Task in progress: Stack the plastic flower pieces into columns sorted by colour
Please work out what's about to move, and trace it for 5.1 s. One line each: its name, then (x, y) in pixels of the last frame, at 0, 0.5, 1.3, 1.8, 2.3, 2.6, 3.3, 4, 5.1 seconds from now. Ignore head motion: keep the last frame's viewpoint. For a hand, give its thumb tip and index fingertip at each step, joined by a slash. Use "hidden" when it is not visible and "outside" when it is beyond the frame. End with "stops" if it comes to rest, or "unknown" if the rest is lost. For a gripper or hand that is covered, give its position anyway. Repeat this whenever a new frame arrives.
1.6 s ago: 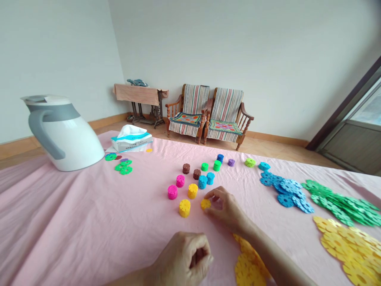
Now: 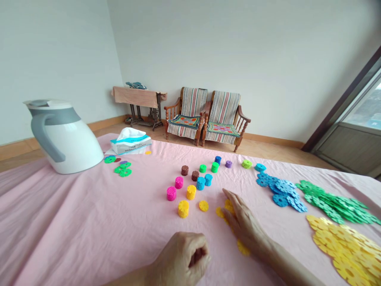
yellow plastic flower piece: hidden hidden hidden hidden hidden hidden (222, 218) (203, 228) (203, 204)
left hand: (203, 259)/(204, 269) (202, 260)/(203, 268) (201, 261)/(205, 269) (200, 263)/(203, 269) (200, 261)/(204, 268) (200, 262)/(205, 270) (203, 256)/(205, 265) (204, 224)/(200, 239) (206, 238)/(201, 248)
right hand: (226, 210)/(224, 192) (231, 211)/(222, 201) (206, 207)/(204, 202) (208, 205)/(206, 198) (224, 215)/(218, 210) (221, 215)/(219, 213) (225, 223)/(219, 220) (209, 238)/(200, 227) (205, 211)/(197, 200)

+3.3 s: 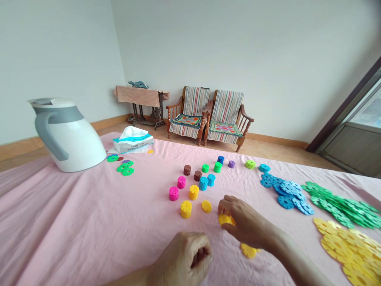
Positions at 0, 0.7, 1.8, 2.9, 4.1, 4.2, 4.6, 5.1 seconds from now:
yellow plastic flower piece: (225, 219) (206, 229) (206, 204) stops
left hand: (207, 259)/(209, 267) (208, 225)/(204, 241) (209, 240)/(205, 249) (209, 241)/(205, 249) (208, 245)/(206, 250) (208, 245)/(206, 251) (206, 244)/(207, 245) unknown
right hand: (229, 224)/(223, 221) (213, 241)/(204, 229) (208, 212)/(200, 200) (207, 212)/(201, 206) (226, 207)/(215, 211) (228, 204)/(218, 208) (239, 197)/(232, 197) (231, 214)/(219, 211)

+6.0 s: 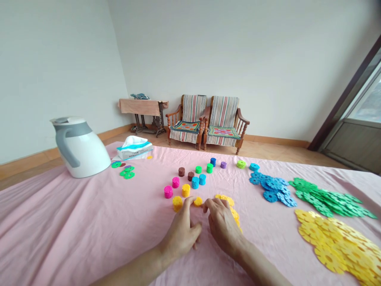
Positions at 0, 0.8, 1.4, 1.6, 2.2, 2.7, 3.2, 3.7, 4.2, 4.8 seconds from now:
left hand: (199, 226)/(198, 201) (176, 207)/(174, 194) (180, 206)/(181, 195) (180, 204)/(178, 192) (168, 195)/(176, 184) (169, 195)/(175, 191) (169, 195)/(175, 190) (178, 232)/(184, 241) (177, 237)/(183, 245) (176, 237)/(183, 245)
right hand: (216, 217)/(204, 215) (198, 220)/(187, 210) (201, 220)/(191, 218) (201, 220)/(192, 219) (201, 220)/(190, 217) (201, 219)/(191, 218) (201, 219)/(191, 218) (221, 200)/(213, 198) (232, 205)/(226, 195) (234, 204)/(227, 200)

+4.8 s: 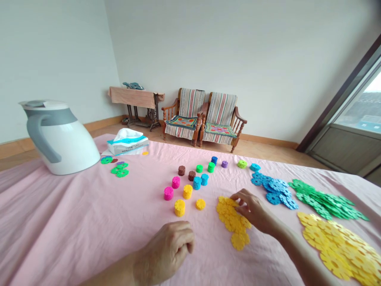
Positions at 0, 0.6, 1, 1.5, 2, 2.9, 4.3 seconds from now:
yellow plastic flower piece: (237, 205) (236, 201) (201, 201) (199, 204) (200, 203) (200, 203) hidden
yellow plastic flower piece: hidden hidden hidden hidden hidden (227, 194) (200, 203)
left hand: (179, 246)/(189, 257) (180, 247)/(189, 257) (179, 249)/(188, 258) (179, 249)/(189, 258) (179, 248)/(188, 257) (180, 247)/(190, 256) (195, 233)/(190, 244)
right hand: (239, 207)/(231, 202) (236, 206)/(233, 203) (202, 204)/(202, 201) (200, 207)/(200, 201) (241, 209)/(232, 201) (229, 196)/(228, 198) (202, 206)/(202, 201)

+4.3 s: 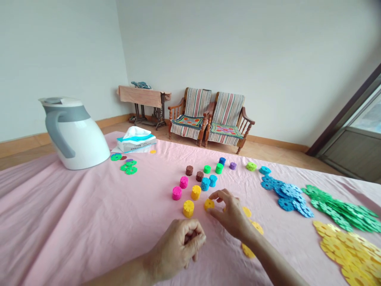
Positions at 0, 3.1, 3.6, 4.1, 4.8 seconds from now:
right hand: (211, 208)/(211, 202) (234, 210)/(222, 201) (226, 212)/(212, 196) (231, 211)/(217, 197) (243, 206)/(236, 202)

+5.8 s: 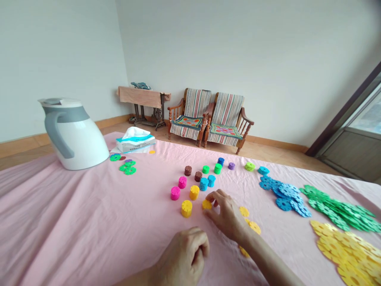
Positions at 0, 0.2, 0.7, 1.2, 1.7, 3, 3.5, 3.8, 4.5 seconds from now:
yellow plastic flower piece: hidden hidden (238, 214) (227, 199) (207, 202) stops
yellow plastic flower piece: hidden hidden hidden hidden hidden hidden (226, 200) (223, 201) (217, 203)
left hand: (191, 256)/(206, 262) (191, 256)/(206, 262) (191, 256)/(205, 261) (192, 256)/(205, 261) (191, 257)/(206, 261) (190, 256)/(205, 261) (190, 257)/(205, 261) (190, 257)/(205, 260) (205, 251)/(208, 251)
right hand: (208, 210)/(207, 204) (217, 202)/(216, 195) (242, 221)/(237, 213) (226, 205)/(225, 199) (204, 207)/(205, 200) (233, 206)/(227, 200) (227, 202)/(226, 199) (227, 199)/(223, 200) (220, 209)/(216, 204)

